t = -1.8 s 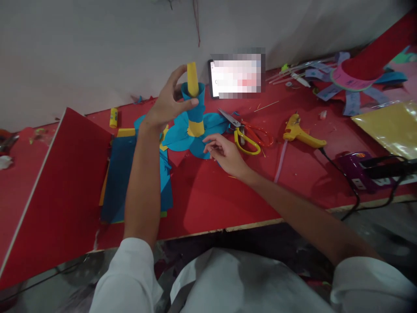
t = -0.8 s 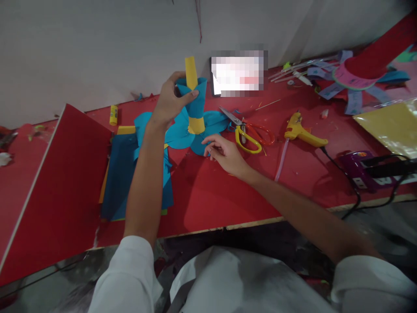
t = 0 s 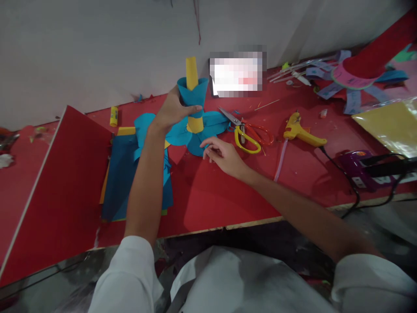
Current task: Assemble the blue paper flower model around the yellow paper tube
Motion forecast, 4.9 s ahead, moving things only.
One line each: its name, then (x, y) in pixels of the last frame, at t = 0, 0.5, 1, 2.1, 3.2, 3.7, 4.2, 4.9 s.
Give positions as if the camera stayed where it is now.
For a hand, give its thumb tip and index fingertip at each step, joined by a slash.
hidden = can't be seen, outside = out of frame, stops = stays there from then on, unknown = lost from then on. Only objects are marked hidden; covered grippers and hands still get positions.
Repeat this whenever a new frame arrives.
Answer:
left hand: (203, 110)/(197, 86) (207, 103)/(200, 81) (199, 107)/(194, 72) (201, 102)/(195, 68) unknown

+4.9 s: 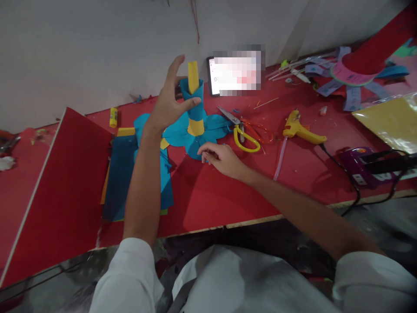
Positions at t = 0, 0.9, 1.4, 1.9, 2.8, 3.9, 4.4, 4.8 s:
blue paper flower with yellow tube: (195, 119) (196, 120) (195, 120) (196, 119) (193, 117) (199, 122) (201, 117) (205, 114)
left hand: (199, 105)/(188, 56) (202, 82)/(210, 68) (201, 80)/(205, 69) (200, 71)/(191, 70) (190, 74)/(198, 49) (199, 95)/(207, 73) (199, 92)/(215, 66) (198, 77)/(202, 59)
right hand: (205, 155)/(200, 156) (204, 155)/(200, 158) (204, 155)/(199, 158) (205, 156)/(200, 159) (203, 156)/(199, 159) (203, 158)/(198, 162) (232, 153)/(220, 155) (314, 133)/(313, 126)

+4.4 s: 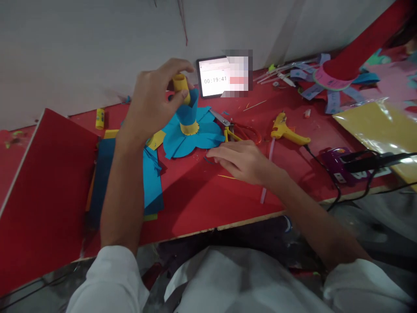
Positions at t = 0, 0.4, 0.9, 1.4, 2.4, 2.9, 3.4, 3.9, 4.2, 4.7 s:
blue paper flower with yellow tube: (188, 121) (194, 117) (192, 119) (186, 120) (187, 133) (183, 141) (189, 142) stops
yellow hot glue gun: (287, 132) (287, 132) (279, 132) (260, 124) (259, 132) (245, 94) (228, 135) (226, 141) (225, 145) (228, 146)
yellow-handled scissors: (229, 133) (229, 133) (229, 133) (229, 133) (248, 140) (228, 127) stops
left hand: (185, 97)/(200, 72) (182, 82)/(187, 64) (195, 99)/(170, 35) (190, 80)/(183, 90) (186, 85)/(186, 87) (176, 153)/(161, 116) (198, 149)/(179, 119) (198, 153)/(170, 122) (197, 151)/(176, 124) (197, 150)/(181, 124)
right hand: (220, 157)/(208, 159) (298, 136)/(297, 129) (292, 140)/(284, 130) (267, 136)/(264, 124) (264, 144)/(265, 134) (234, 106)/(228, 116) (223, 153)/(227, 152) (223, 157)/(219, 147) (221, 160)/(220, 151) (220, 160)/(228, 152)

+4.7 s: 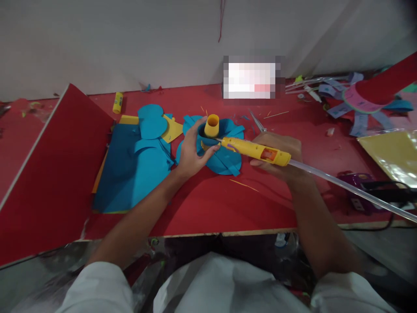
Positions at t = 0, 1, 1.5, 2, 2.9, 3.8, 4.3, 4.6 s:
blue paper flower with yellow tube: (211, 142) (213, 142) (214, 142) (212, 142) (208, 143) (213, 134) stops
yellow hot glue gun: (257, 151) (259, 158) (261, 162) (267, 158) (279, 149) (259, 150) stops
left hand: (218, 150)/(206, 120) (218, 156)/(206, 128) (220, 158)/(213, 143) (223, 155)/(220, 144) (221, 151)/(213, 135) (167, 74)/(176, 84) (196, 125)/(193, 121) (210, 114)/(208, 111)
right hand: (246, 164)/(253, 157) (249, 164)/(253, 157) (250, 171)/(257, 165) unknown

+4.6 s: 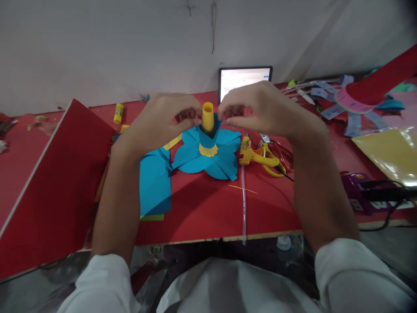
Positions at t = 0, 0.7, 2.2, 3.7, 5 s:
left hand: (204, 124)/(202, 121) (209, 143)/(206, 136) (205, 119)/(201, 121) (207, 117)/(200, 118) (208, 116)/(199, 117)
right hand: (227, 122)/(220, 124) (223, 130)/(225, 130) (215, 120)/(222, 117) (204, 127)/(196, 96) (222, 102)/(216, 98)

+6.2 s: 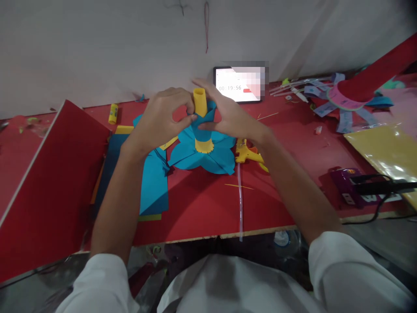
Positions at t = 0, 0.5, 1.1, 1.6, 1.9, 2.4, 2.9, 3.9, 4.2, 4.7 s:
blue paper flower with yellow tube: (203, 136) (204, 137) (204, 137) (202, 139) (201, 139) (195, 132) (189, 136) (195, 131) stops
left hand: (197, 115)/(193, 117) (201, 116)/(195, 118) (203, 118)/(193, 108) (203, 121)/(204, 104) (198, 109)/(197, 106) (192, 96)/(185, 96) (196, 106)/(192, 84) (189, 94)/(187, 75) (199, 119)/(187, 74) (195, 116)/(190, 79)
right hand: (199, 130)/(189, 80) (199, 128)/(191, 75) (207, 125)/(195, 92) (204, 133)/(196, 116) (209, 129)/(202, 124) (213, 112)/(206, 112) (214, 115)/(207, 115) (216, 112)/(213, 117) (216, 105)/(230, 116) (215, 107)/(222, 116)

